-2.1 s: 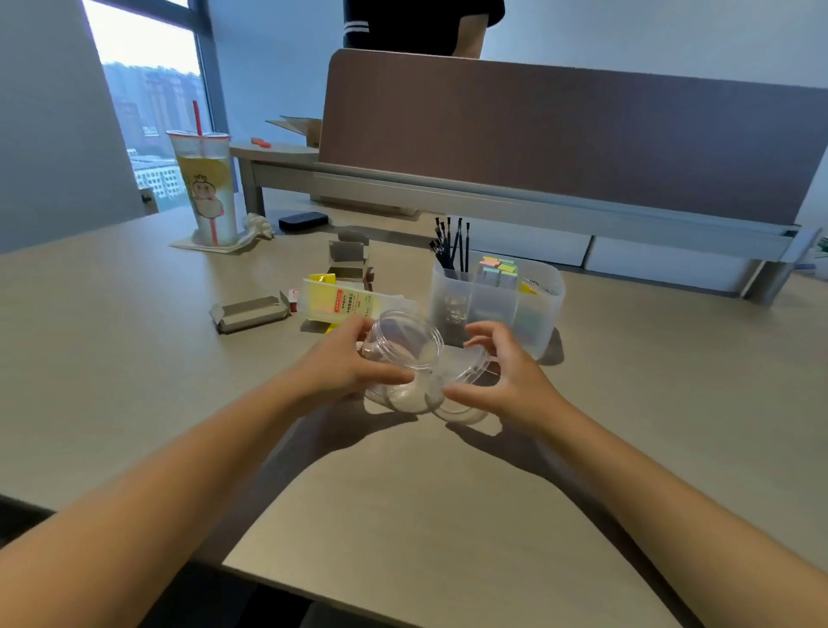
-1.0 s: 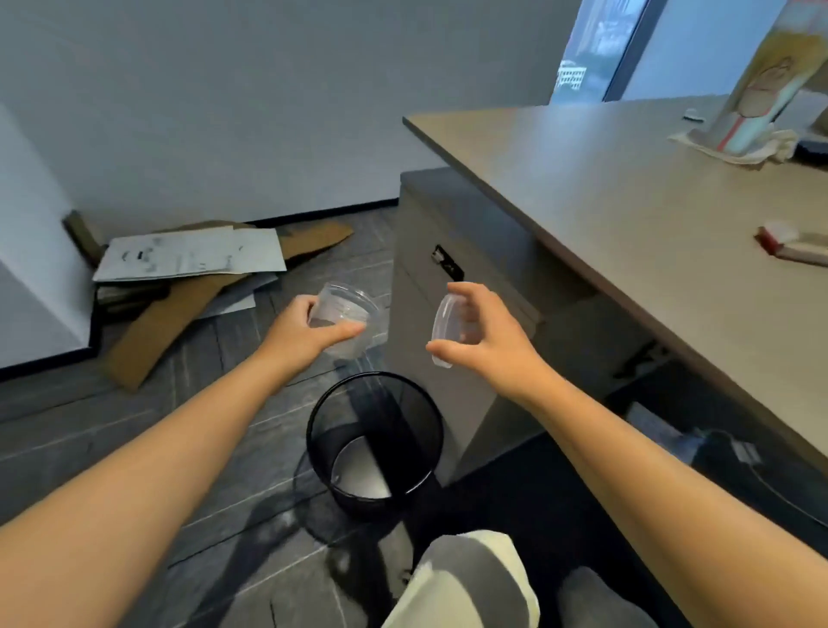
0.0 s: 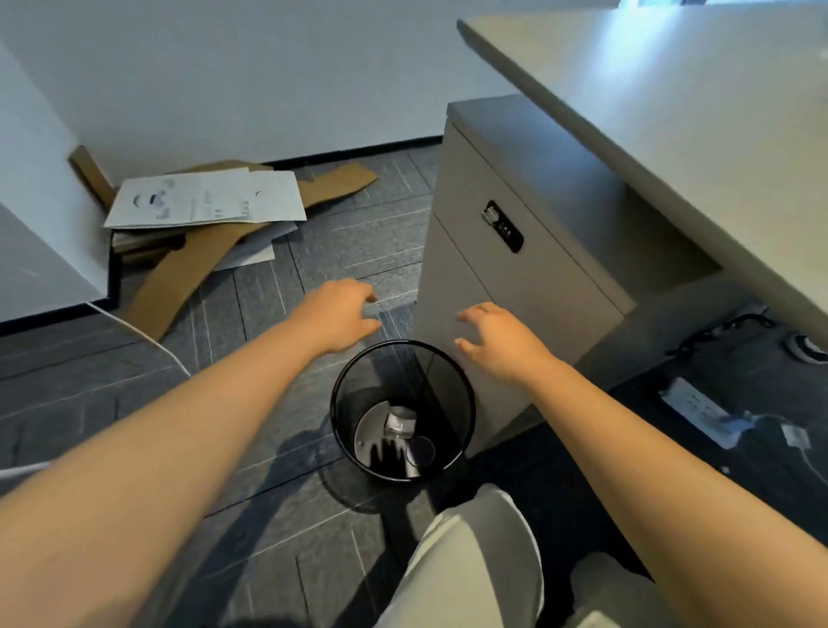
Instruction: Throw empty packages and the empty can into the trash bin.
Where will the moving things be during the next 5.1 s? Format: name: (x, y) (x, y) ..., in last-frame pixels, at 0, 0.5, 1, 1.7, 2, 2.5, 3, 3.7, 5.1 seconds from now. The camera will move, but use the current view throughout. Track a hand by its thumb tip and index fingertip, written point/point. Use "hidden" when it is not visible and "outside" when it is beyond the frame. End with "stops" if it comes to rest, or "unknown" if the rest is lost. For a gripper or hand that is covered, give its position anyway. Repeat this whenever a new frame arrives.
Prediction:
long shallow cardboard box: outside outside outside outside outside outside outside outside (374, 422)
translucent plastic case with label: outside outside outside outside outside outside outside outside (402, 432)
yellow-topped plastic packet: hidden hidden hidden hidden outside outside outside (808, 147) (378, 444)
left hand: (381, 318)/(374, 291) (747, 201)/(734, 133) outside outside outside outside outside outside (382, 404)/(363, 375)
right hand: (453, 335)/(455, 308) outside outside outside outside outside outside outside (425, 403)/(432, 380)

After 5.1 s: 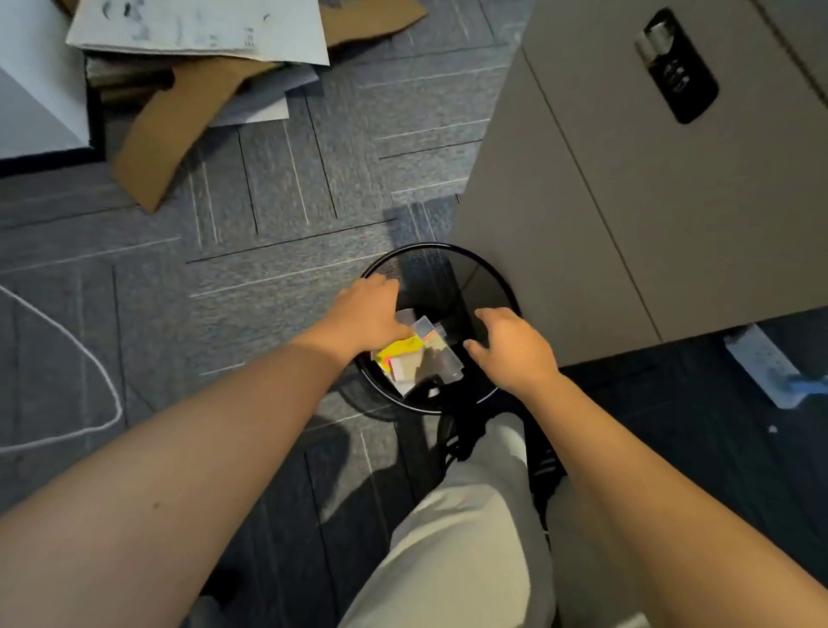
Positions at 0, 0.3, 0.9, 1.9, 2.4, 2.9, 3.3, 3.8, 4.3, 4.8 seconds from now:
left hand: (411, 329)/(390, 288) (405, 283)/(396, 256) unknown
right hand: (466, 337)/(479, 306) (493, 314)/(503, 290) unknown

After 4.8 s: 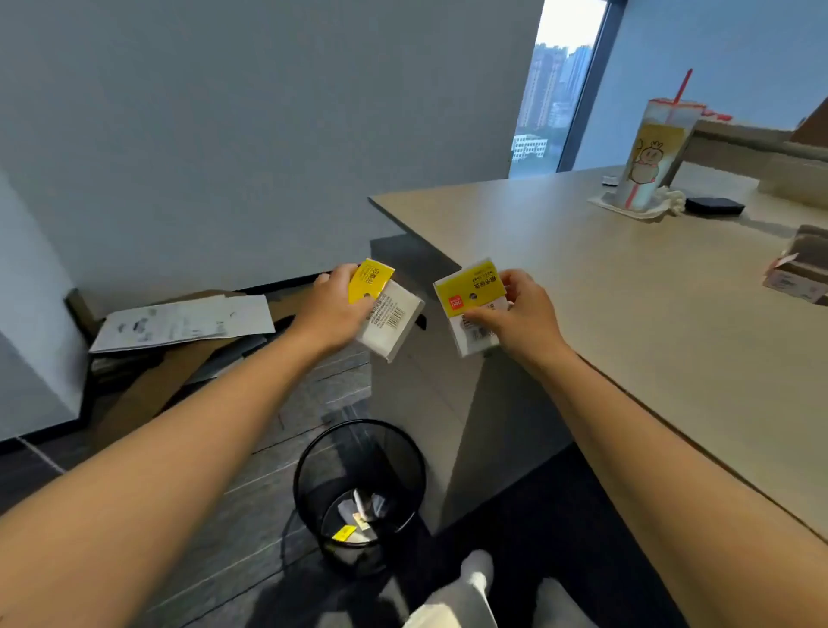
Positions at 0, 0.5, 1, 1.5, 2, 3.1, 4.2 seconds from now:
yellow-topped packet with barcode: (384, 308) (321, 440) (325, 519) (325, 519) (325, 519) hidden hidden
yellow-topped packet with red logo: (474, 304) (404, 424) (348, 503) (348, 503) (348, 503) hidden hidden
small open cardboard box: (798, 276) (798, 276) (798, 276) (798, 276) (798, 276) (794, 260) outside
small open cardboard box: (811, 242) (811, 242) (811, 242) (811, 242) (811, 242) (811, 242) (759, 239)
left hand: (372, 290)/(362, 265) (316, 437)/(309, 413) (340, 454)/(327, 444) (324, 393)/(323, 382) (470, 270)/(466, 249) (701, 262)/(695, 239) (757, 257)/(739, 228)
right hand: (460, 305)/(477, 283) (384, 426)/(390, 406) (369, 450)/(378, 431) (378, 392)/(383, 379) (539, 287)/(537, 266) (753, 266)/(821, 236) (792, 283)/outside

